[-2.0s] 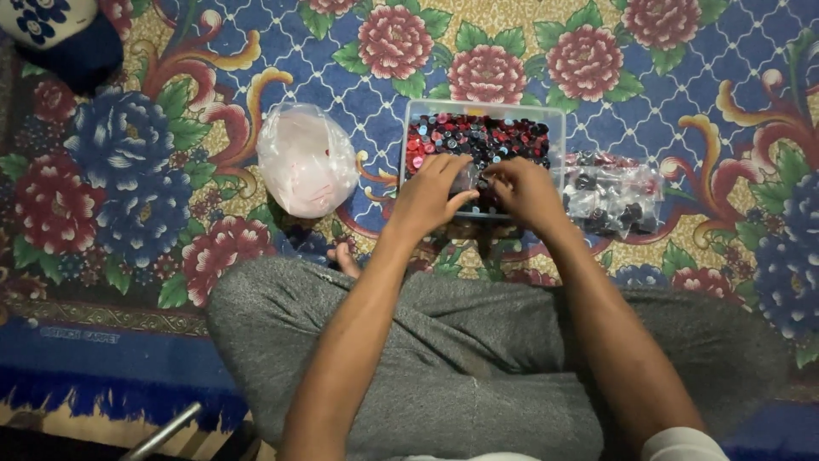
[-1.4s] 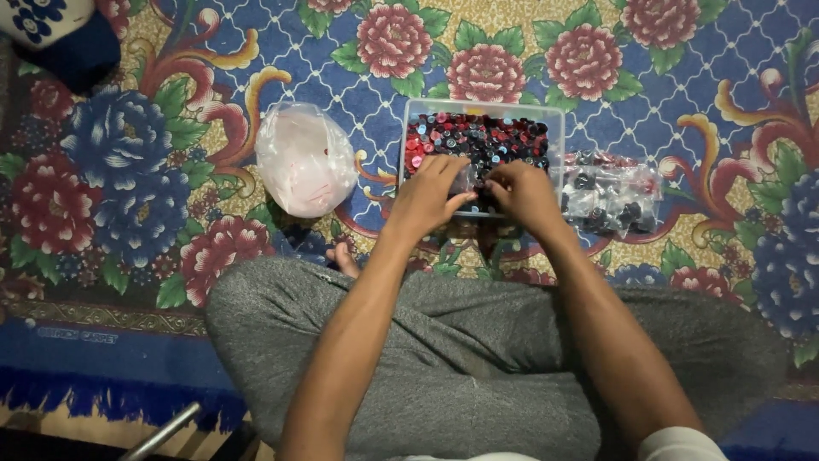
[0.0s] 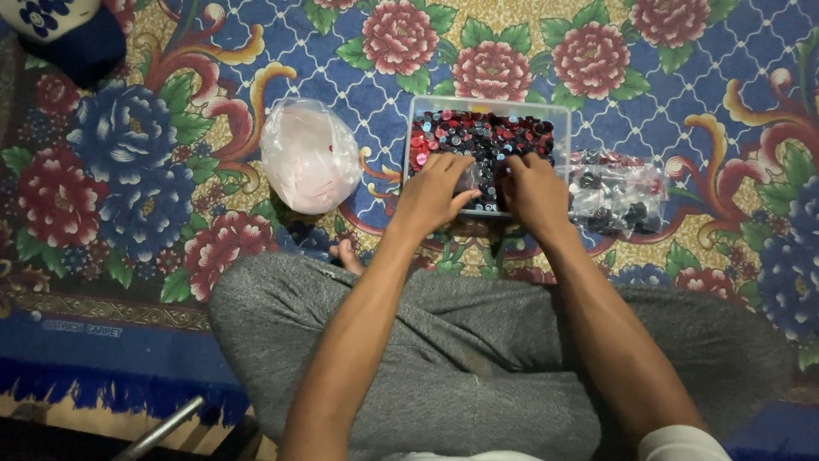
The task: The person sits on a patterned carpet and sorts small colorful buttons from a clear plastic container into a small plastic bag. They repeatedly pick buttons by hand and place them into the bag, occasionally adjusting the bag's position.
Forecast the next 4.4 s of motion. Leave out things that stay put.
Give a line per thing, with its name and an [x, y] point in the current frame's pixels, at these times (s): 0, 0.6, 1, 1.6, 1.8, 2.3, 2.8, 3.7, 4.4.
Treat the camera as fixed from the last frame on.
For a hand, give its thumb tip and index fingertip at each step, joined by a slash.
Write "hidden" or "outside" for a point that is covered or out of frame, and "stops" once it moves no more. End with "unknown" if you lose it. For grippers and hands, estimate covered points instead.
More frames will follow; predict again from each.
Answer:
right hand: [506, 186]/[507, 167] [498, 190]/[490, 177] [488, 184]/[486, 175] [494, 190]/[494, 180] [491, 191]/[492, 182] [496, 191]/[495, 185] [497, 180]/[495, 175] [491, 194]/[486, 184] [485, 177]/[483, 168]

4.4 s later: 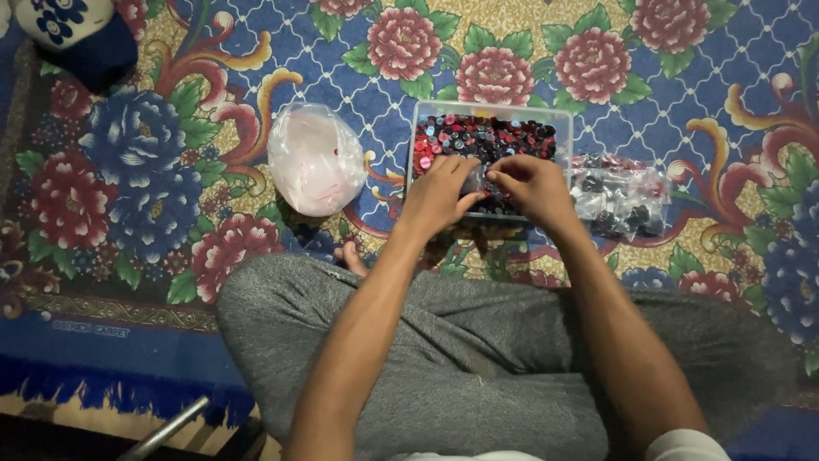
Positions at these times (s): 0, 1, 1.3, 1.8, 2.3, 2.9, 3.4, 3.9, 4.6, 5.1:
right hand: [487, 180]/[485, 171] [499, 197]/[493, 189] [492, 180]/[493, 173] [496, 178]/[491, 171] [493, 206]/[491, 197] [498, 197]/[494, 193] [486, 184]/[485, 176] [487, 204]/[485, 199] [487, 181]/[482, 174] [489, 194]/[487, 189]

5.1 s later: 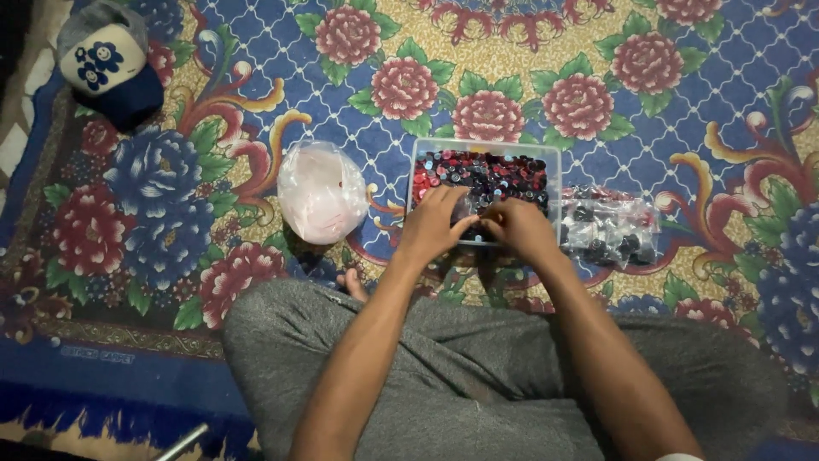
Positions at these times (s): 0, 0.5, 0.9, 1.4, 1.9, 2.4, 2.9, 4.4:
small clear plastic bag: [466, 207] [465, 209] [469, 214] [478, 216] [585, 185] [579, 211] [580, 211] hidden
left hand: [474, 220]/[468, 190] [473, 223]/[468, 192] [472, 229]/[470, 197] [475, 236]/[480, 198] [436, 191]/[431, 174] [343, 207]/[332, 190] [340, 203]/[339, 194] [446, 189]/[435, 181]
right hand: [484, 225]/[482, 220] [485, 226]/[486, 223] [483, 219]/[481, 213] [479, 212]/[475, 211] [595, 185]/[605, 167] [594, 211]/[587, 203] [598, 207]/[591, 198] [482, 199]/[481, 200]

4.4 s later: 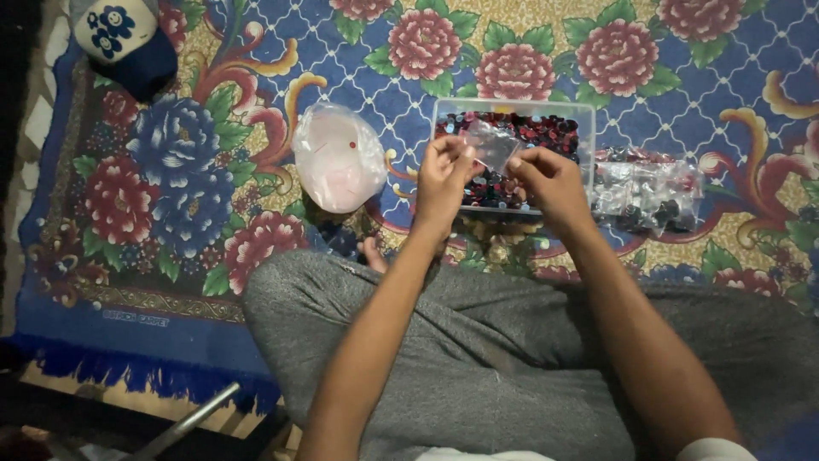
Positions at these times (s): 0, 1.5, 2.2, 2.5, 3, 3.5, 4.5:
small clear plastic bag: [491, 146] [502, 185] [508, 185] [511, 187] [516, 192] [489, 166] [497, 177]
left hand: [471, 150]/[459, 143] [499, 186]/[497, 188] [514, 204]/[515, 167] [511, 206]/[515, 172] [517, 207]/[521, 180] [499, 177]/[499, 148] [503, 190]/[503, 161]
right hand: [509, 161]/[508, 162] [499, 197]/[498, 187] [506, 185]/[510, 187] [510, 194]/[514, 193] [514, 202]/[517, 196] [556, 172]/[557, 162] [544, 178]/[538, 173]

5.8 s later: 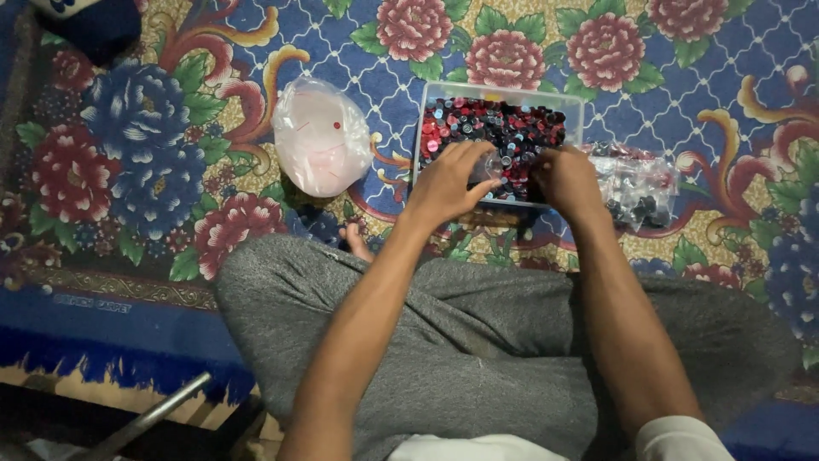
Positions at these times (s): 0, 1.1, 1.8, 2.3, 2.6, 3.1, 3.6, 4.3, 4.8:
right hand: [536, 179]/[534, 168] [504, 168]/[504, 157] [542, 175]/[538, 170] [541, 174]/[541, 170] [536, 172]/[539, 170] [506, 181]/[506, 175] [498, 180]/[495, 171] [533, 152]/[530, 146] [541, 182]/[542, 180]

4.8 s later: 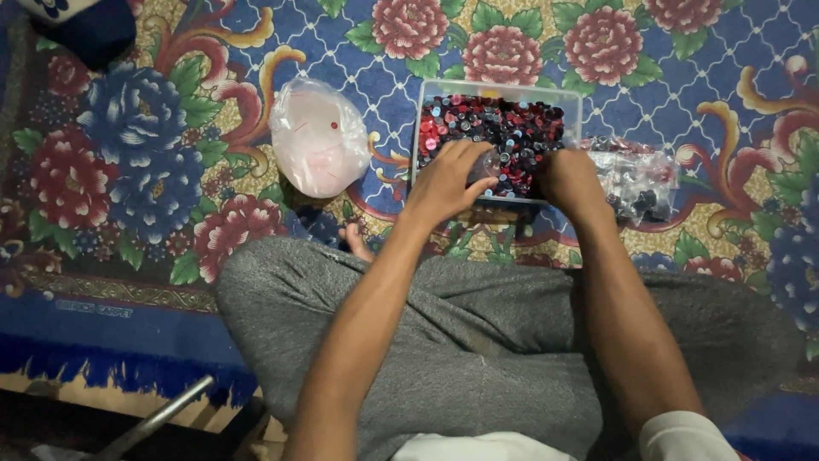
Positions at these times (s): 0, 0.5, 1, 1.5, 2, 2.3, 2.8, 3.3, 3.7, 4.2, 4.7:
right hand: [539, 178]/[539, 176] [536, 161]/[537, 155] [501, 168]/[498, 159] [550, 171]/[545, 162] [535, 172]/[533, 170] [525, 172]/[526, 164] [506, 170]/[499, 163] [529, 178]/[525, 172] [532, 174]/[533, 170] [534, 173]/[533, 166] [505, 173]/[500, 166]

